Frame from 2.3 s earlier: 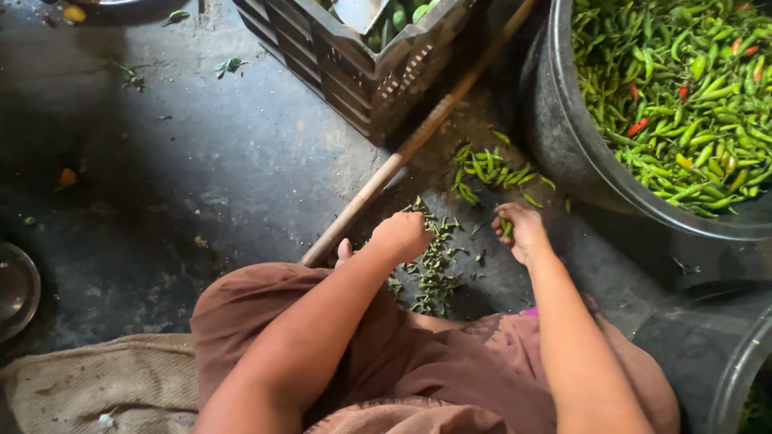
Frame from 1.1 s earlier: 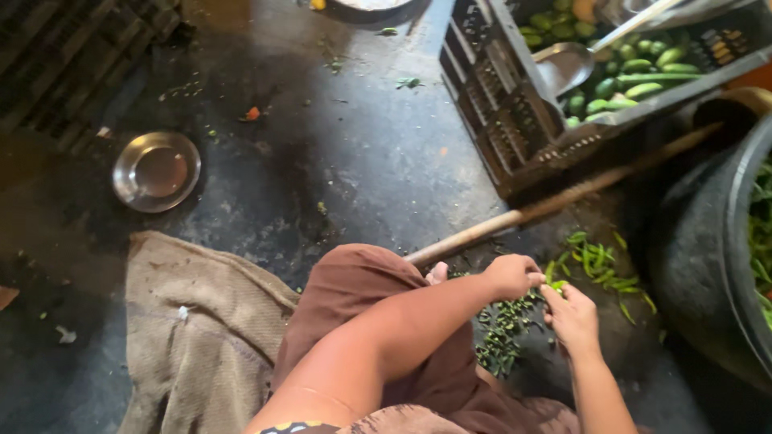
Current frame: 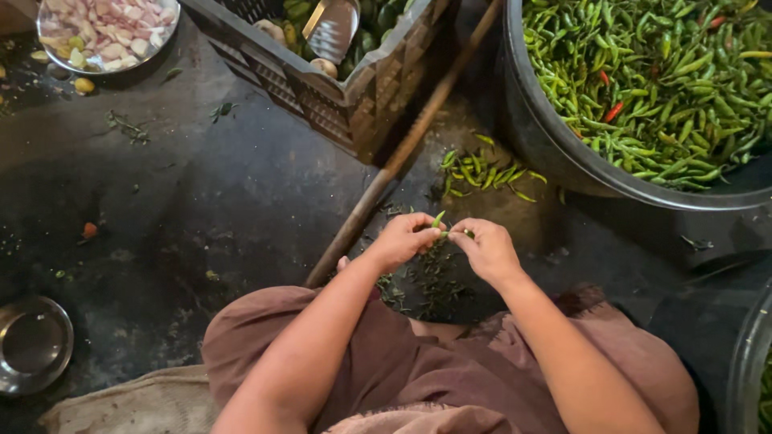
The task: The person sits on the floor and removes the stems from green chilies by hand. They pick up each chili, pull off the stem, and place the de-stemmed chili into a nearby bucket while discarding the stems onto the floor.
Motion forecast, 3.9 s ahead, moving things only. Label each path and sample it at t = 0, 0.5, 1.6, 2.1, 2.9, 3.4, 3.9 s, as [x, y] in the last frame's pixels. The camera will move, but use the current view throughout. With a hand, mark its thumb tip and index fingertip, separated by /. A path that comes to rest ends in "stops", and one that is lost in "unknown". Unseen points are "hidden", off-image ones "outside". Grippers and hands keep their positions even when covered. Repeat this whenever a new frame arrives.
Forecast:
bunch of green chilies: [438, 221] [428, 211] [419, 220] [423, 221] [430, 221] [428, 226] hidden
green chili: [466, 234] [444, 219] hidden hidden hidden hidden hidden
green chili: hidden [471, 233] [431, 221] [439, 230] hidden hidden hidden
green chili: hidden hidden hidden hidden hidden [519, 231] [481, 230]
left hand: [438, 232]/[442, 229] [438, 220]/[444, 213] [430, 224]/[431, 217] [435, 239]/[433, 232] [433, 201]/[434, 213] [432, 214]/[432, 217] [429, 218]/[428, 222]
right hand: [452, 238]/[454, 234] [451, 236]/[450, 236] [439, 231]/[437, 236] [445, 235]/[448, 239] [455, 187]/[464, 179] [501, 203]/[496, 198] [457, 224]/[453, 225]

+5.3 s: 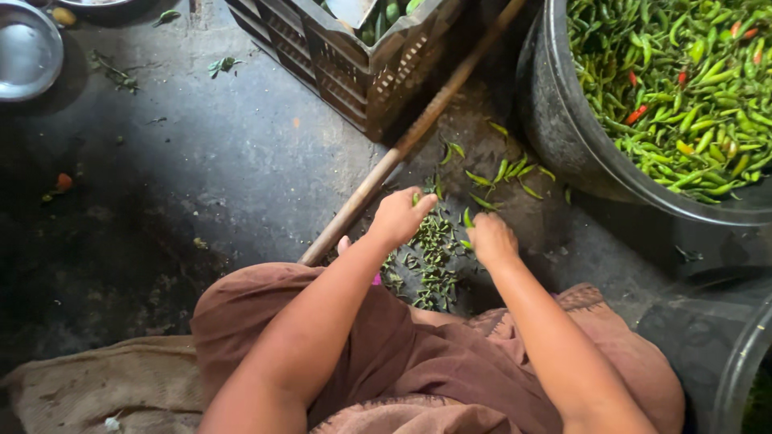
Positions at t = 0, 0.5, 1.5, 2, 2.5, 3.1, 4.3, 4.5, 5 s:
bunch of green chilies: [417, 199] [418, 202] [419, 208] [419, 213] [417, 221] [417, 209] [437, 205] [434, 214] [427, 233]
green chili: hidden hidden [485, 226] [485, 226] [485, 226] [471, 237] hidden hidden hidden
left hand: [436, 202]/[424, 210] [442, 228]/[436, 218] [438, 212]/[423, 213] [436, 223]/[428, 218] [427, 200]/[427, 209] [433, 214]/[430, 217] [454, 214]/[443, 207] [447, 228]/[433, 223] [431, 246]/[422, 237]
right hand: [462, 228]/[470, 222] [453, 223]/[451, 225] [443, 241]/[442, 241] [439, 226]/[437, 229] [481, 228]/[489, 227] [457, 238]/[464, 237] [456, 213]/[455, 214] [449, 218]/[446, 218] [467, 226]/[473, 220]

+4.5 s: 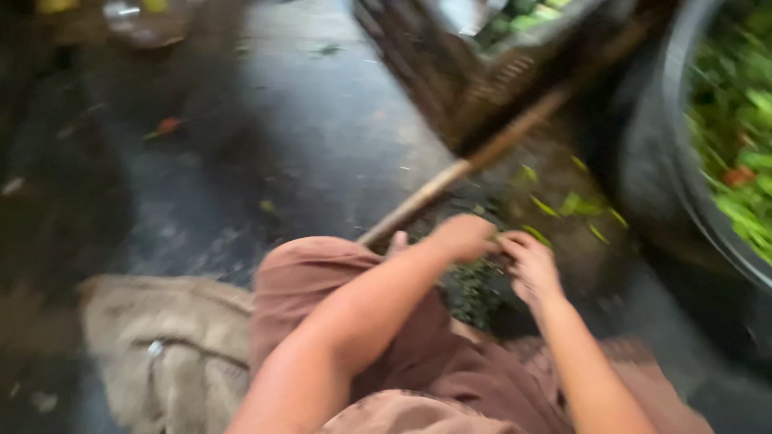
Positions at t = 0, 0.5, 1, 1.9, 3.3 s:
bunch of green chilies: [490, 233] [477, 250] [474, 240] [469, 221] [466, 196]
left hand: [499, 250]/[485, 242] [478, 264]/[471, 253] [476, 246]/[479, 235] [487, 236]/[473, 231] [486, 197]/[481, 205]
right hand: [503, 241]/[500, 240] [518, 254]/[525, 249] [502, 246]/[499, 245] [514, 245]/[517, 242] [495, 213]/[492, 217]

